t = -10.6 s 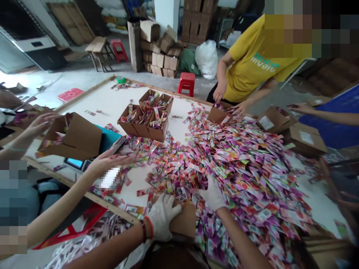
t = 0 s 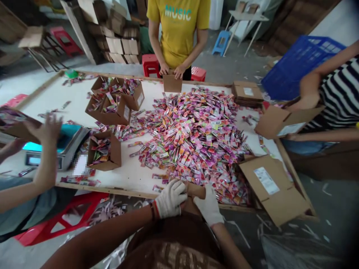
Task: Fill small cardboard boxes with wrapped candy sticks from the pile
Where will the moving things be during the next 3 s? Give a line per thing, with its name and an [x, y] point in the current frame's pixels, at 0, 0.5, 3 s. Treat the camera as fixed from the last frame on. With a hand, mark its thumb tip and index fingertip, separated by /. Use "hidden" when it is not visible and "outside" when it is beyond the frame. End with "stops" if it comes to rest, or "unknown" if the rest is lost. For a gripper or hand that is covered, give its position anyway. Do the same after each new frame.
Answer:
small brown cardboard box: [192, 197] [174, 186] [148, 162]
left hand: [185, 203]/[184, 199] [168, 198]/[170, 173] [139, 162]/[140, 152]

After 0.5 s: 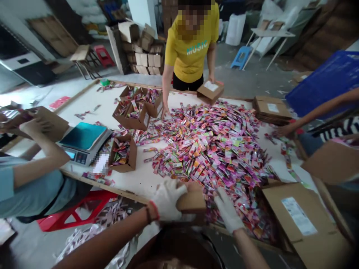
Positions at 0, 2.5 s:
small brown cardboard box: [190, 203] [163, 171]
left hand: [182, 216]/[186, 187] [154, 170]/[157, 160]

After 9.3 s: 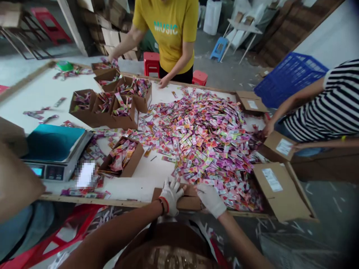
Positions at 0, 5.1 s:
small brown cardboard box: [182, 199] [167, 189]
left hand: [180, 215]/[186, 187] [158, 201]/[156, 199]

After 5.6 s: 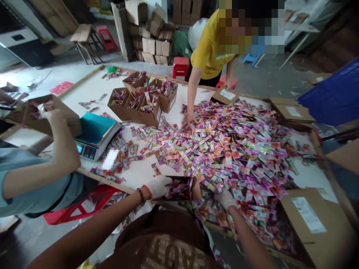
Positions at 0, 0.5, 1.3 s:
small brown cardboard box: [179, 190] [172, 190] [174, 189]
handful of wrapped candy sticks: [221, 191] [167, 193] [179, 186]
left hand: [168, 189]/[169, 188] [162, 198]/[164, 198] [176, 192]/[173, 193]
right hand: [219, 195]/[217, 192] [169, 191]/[165, 190] [188, 179]/[184, 177]

